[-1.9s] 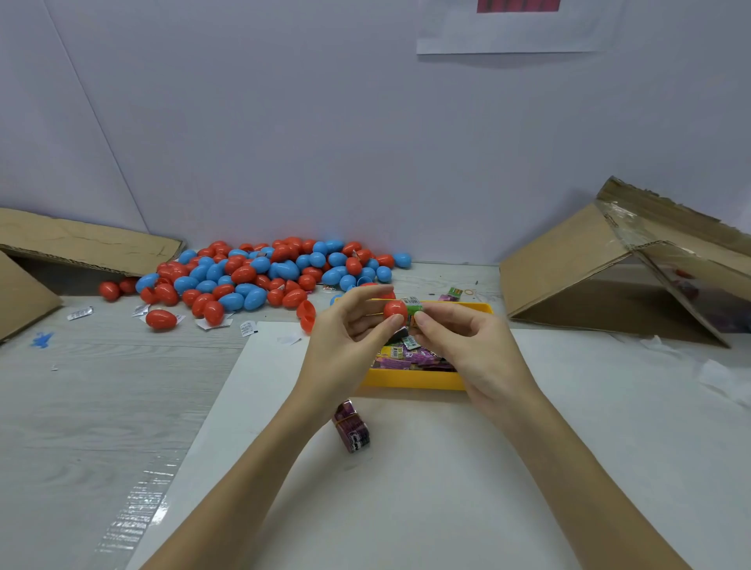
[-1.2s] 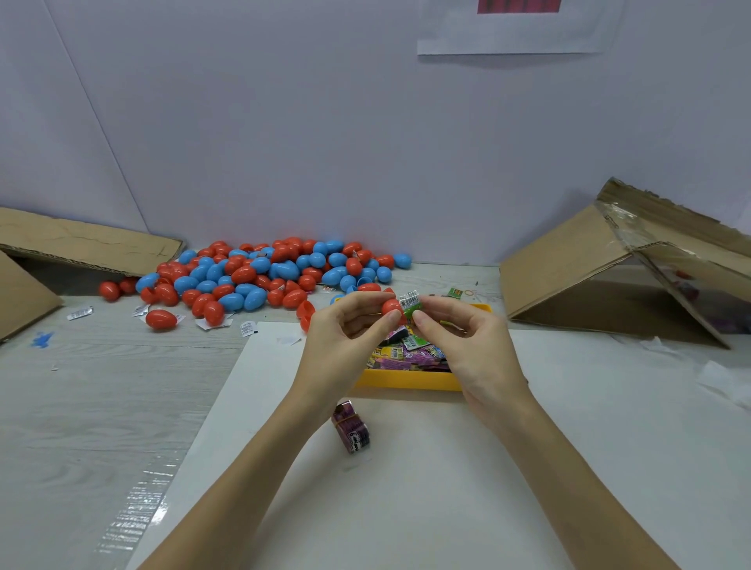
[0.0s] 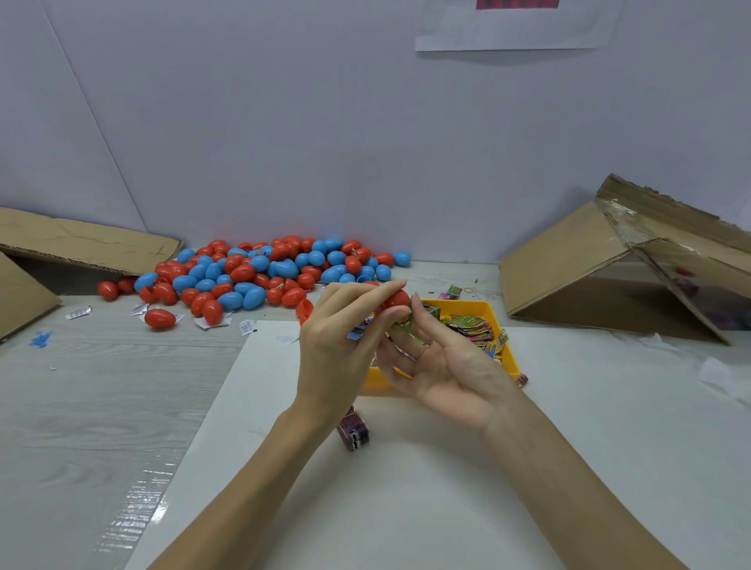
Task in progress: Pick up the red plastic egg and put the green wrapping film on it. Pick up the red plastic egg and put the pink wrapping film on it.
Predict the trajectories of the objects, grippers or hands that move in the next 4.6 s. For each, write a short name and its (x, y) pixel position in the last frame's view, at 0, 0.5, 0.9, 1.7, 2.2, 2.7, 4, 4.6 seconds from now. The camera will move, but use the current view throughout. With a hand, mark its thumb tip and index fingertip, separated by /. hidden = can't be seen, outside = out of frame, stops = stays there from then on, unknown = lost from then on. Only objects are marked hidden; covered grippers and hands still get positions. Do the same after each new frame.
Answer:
red plastic egg: (398, 303) (400, 311) (403, 316) (403, 316) (401, 310) (394, 324) hidden hidden
red plastic egg: (352, 266) (352, 266) (352, 266) (352, 266) (352, 266) (352, 266) (352, 266) (371, 289)
left hand: (396, 307)/(392, 277) (393, 299)/(400, 294) (397, 303)/(405, 304) (396, 308)/(407, 305) (408, 322)/(407, 297) (401, 333)/(406, 294) (381, 317)/(379, 312) (368, 257)/(370, 255)
right hand: (404, 298)/(384, 305) (399, 303)/(374, 313) (401, 307)/(377, 317) (401, 305)/(379, 313) (416, 298)/(390, 311) (394, 315)/(389, 317) (510, 261)/(492, 255) (452, 298)/(433, 301)

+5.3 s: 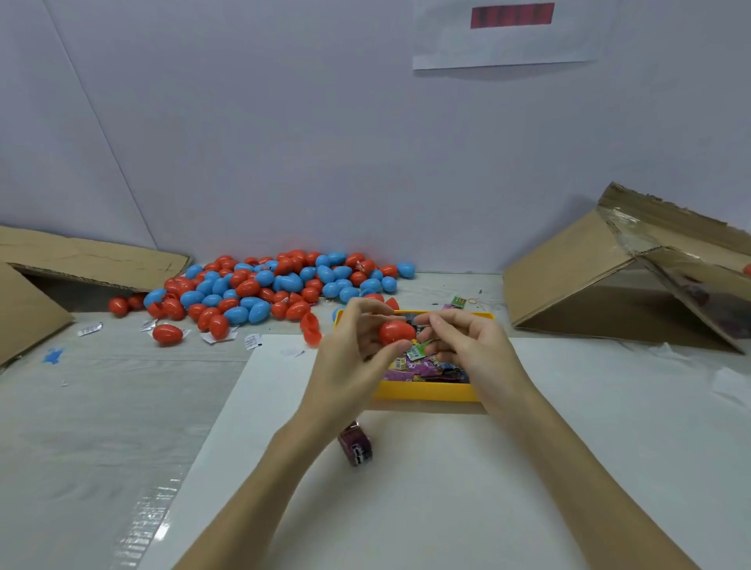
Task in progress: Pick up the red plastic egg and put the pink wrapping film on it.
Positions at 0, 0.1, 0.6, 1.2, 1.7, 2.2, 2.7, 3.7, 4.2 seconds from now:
red plastic egg: (397, 333) (402, 332) (399, 326) (355, 315) (359, 334) (361, 336) (357, 331) (383, 320) (390, 328)
pink wrapping film: hidden hidden hidden hidden (395, 343) (402, 341) (398, 330) (417, 327) (416, 328)
left hand: (407, 343)/(391, 316) (407, 344)/(396, 319) (402, 339)/(403, 299) (347, 312)/(371, 300) (393, 340)/(393, 327) (394, 334)/(395, 335) (386, 324)/(388, 329) (386, 324)/(387, 317) (375, 319)/(397, 327)
right hand: (433, 317)/(416, 320) (426, 316)/(409, 320) (417, 311)/(396, 325) (391, 358)/(393, 379) (406, 341)/(402, 334) (415, 330)/(405, 321) (399, 335)/(399, 332) (427, 318)/(419, 334) (427, 314)/(418, 330)

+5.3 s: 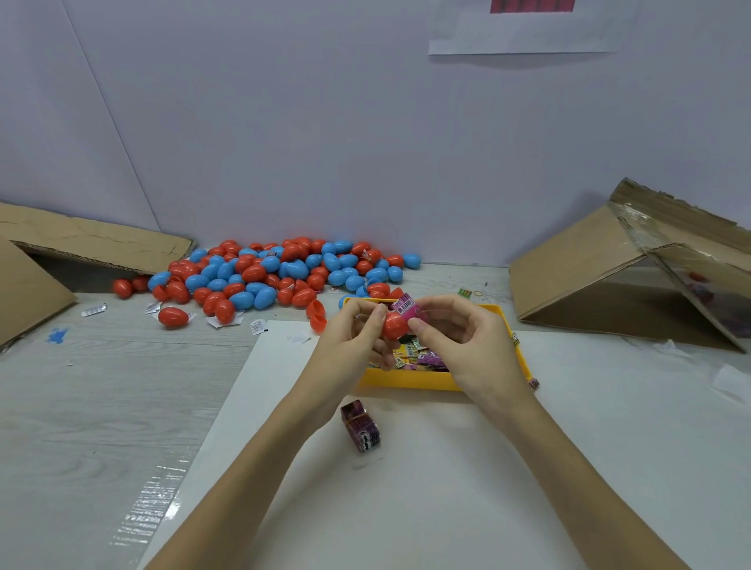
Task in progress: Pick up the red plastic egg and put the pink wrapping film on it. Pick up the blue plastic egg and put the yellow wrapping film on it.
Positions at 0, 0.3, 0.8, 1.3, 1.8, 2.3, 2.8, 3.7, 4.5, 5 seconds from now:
red plastic egg: (395, 326) (394, 323) (392, 322) (403, 309) (408, 316) (414, 320) (404, 330) (665, 205) hidden hidden
pink wrapping film: (406, 309) (404, 311) (401, 308) (417, 307) (421, 323) (424, 328) (413, 323) (667, 205) hidden hidden
blue plastic egg: (354, 283) (354, 283) (354, 283) (354, 283) (354, 283) (354, 283) (354, 283) (354, 283) (365, 281) (372, 280)
left hand: (383, 307)/(391, 315) (382, 303)/(390, 313) (380, 300)/(390, 312) (417, 329)/(408, 294) (415, 333)/(409, 284) (412, 327)/(419, 283) (412, 343)/(417, 310) (409, 329)/(405, 302) (351, 280)/(355, 270) (376, 290)/(374, 266)
right hand: (411, 321)/(413, 304) (409, 322)/(408, 303) (410, 320)/(407, 298) (417, 315)/(418, 296) (422, 309)/(404, 315) (421, 304)/(400, 316) (404, 316)/(396, 327) (620, 187)/(560, 212) (472, 303)/(454, 303) (462, 306)/(446, 310)

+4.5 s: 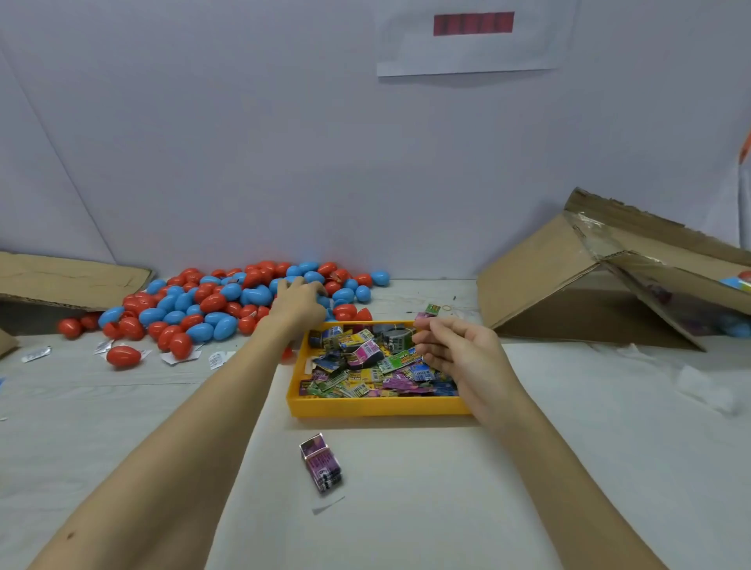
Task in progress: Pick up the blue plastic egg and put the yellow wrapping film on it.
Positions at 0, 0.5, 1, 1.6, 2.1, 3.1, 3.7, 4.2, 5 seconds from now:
blue plastic egg: (321, 308) (328, 306) (358, 354) (313, 345) (320, 351) (334, 363) (347, 353) (342, 353) (340, 351)
yellow wrapping film: hidden hidden hidden hidden (375, 358) (383, 333) (377, 357) (373, 354) (379, 345)
left hand: (317, 303)/(322, 292) (335, 315)/(332, 290) (363, 375)/(369, 336) (328, 341)/(339, 322) (324, 339)/(347, 332) (369, 357)/(375, 348) (346, 342)/(358, 327) (346, 343)/(345, 334) (341, 335)/(343, 330)
right hand: (434, 322)/(416, 324) (424, 326)/(408, 331) (350, 357)/(357, 331) (359, 370)/(363, 387) (382, 349)/(381, 344) (385, 336)/(376, 336) (383, 349)/(375, 367) (382, 348)/(378, 377) (383, 342)/(374, 368)

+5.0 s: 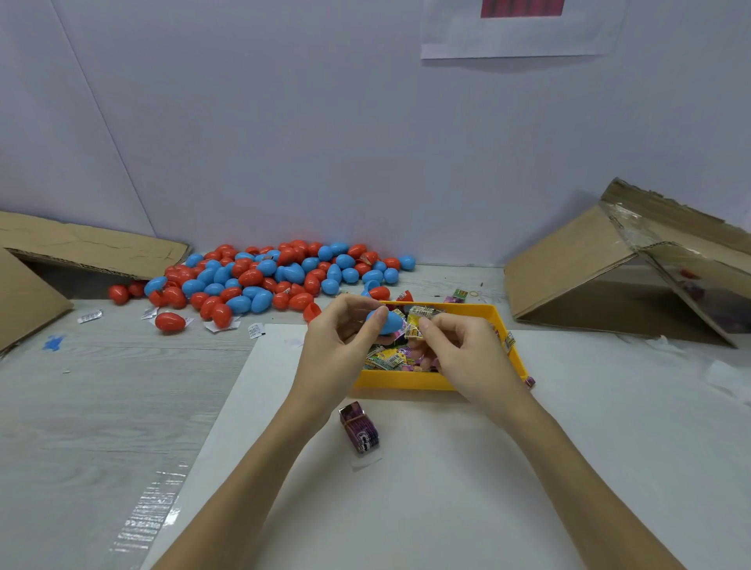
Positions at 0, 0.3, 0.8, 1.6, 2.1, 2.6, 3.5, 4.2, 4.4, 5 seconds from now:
blue plastic egg: (386, 322) (389, 321) (389, 319) (390, 315) (393, 321) (398, 311) (406, 322) (403, 328) stops
left hand: (383, 309)/(384, 305) (385, 310)/(387, 305) (384, 307)/(386, 304) (392, 320)/(392, 296) (395, 320)/(396, 300) (405, 326)/(397, 291) (401, 327)/(402, 299) (402, 344)/(404, 312) (405, 345)/(404, 311) (406, 335)/(404, 306)
right hand: (420, 318)/(411, 342) (417, 319)/(405, 349) (413, 321)/(407, 355) (411, 325)/(406, 324) (416, 320)/(413, 307) (414, 320)/(409, 311) (411, 311)/(391, 317) (389, 329)/(398, 319) (394, 326)/(398, 318) (403, 319)/(390, 323)

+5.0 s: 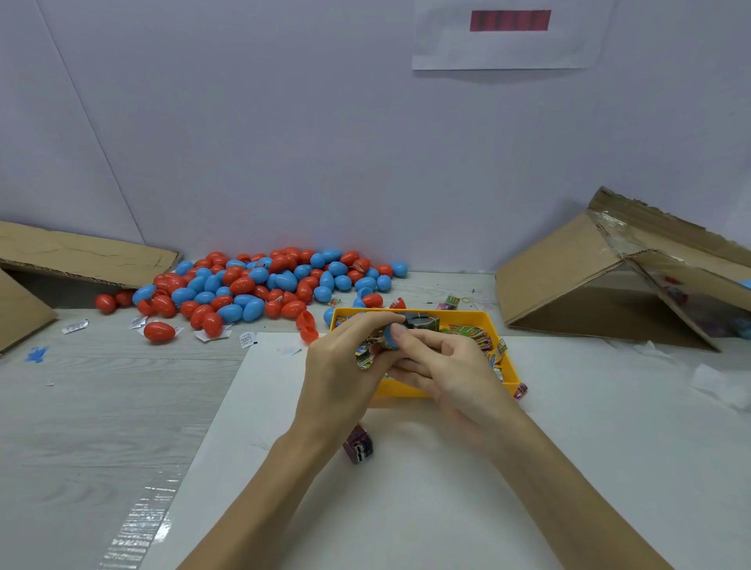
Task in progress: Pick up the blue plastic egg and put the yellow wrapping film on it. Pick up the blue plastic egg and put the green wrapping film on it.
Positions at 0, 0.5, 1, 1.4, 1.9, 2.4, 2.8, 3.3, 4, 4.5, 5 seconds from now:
blue plastic egg: (392, 337) (399, 326) (401, 329) (638, 200) hidden hidden hidden hidden hidden hidden hidden
yellow wrapping film: hidden (392, 327) (392, 330) (638, 198) hidden hidden hidden hidden hidden hidden hidden
blue plastic egg: (323, 294) (323, 294) (323, 294) (323, 294) (323, 294) (350, 304) (377, 315) (381, 329) (375, 328) (370, 339) (371, 341)
green wrapping film: hidden hidden hidden hidden hidden hidden hidden hidden (418, 332) (400, 334) (399, 328)
left hand: (400, 343)/(397, 314) (396, 343)/(393, 304) (402, 349)/(393, 304) (383, 329)/(382, 325) (328, 309)/(332, 319) (326, 287)/(324, 294) (384, 321)/(388, 306) (398, 338)/(386, 319) (375, 319)/(392, 302) (396, 330)/(393, 336) (375, 311)/(392, 324)
right hand: (397, 328)/(383, 331) (406, 310)/(378, 321) (407, 316)/(381, 329) (621, 217)/(577, 203) (463, 308)/(441, 314) (465, 309)/(442, 316) (453, 319)/(435, 324) (402, 350)/(401, 358) (423, 326)/(427, 318) (416, 327)/(409, 319) (412, 326)/(408, 323)

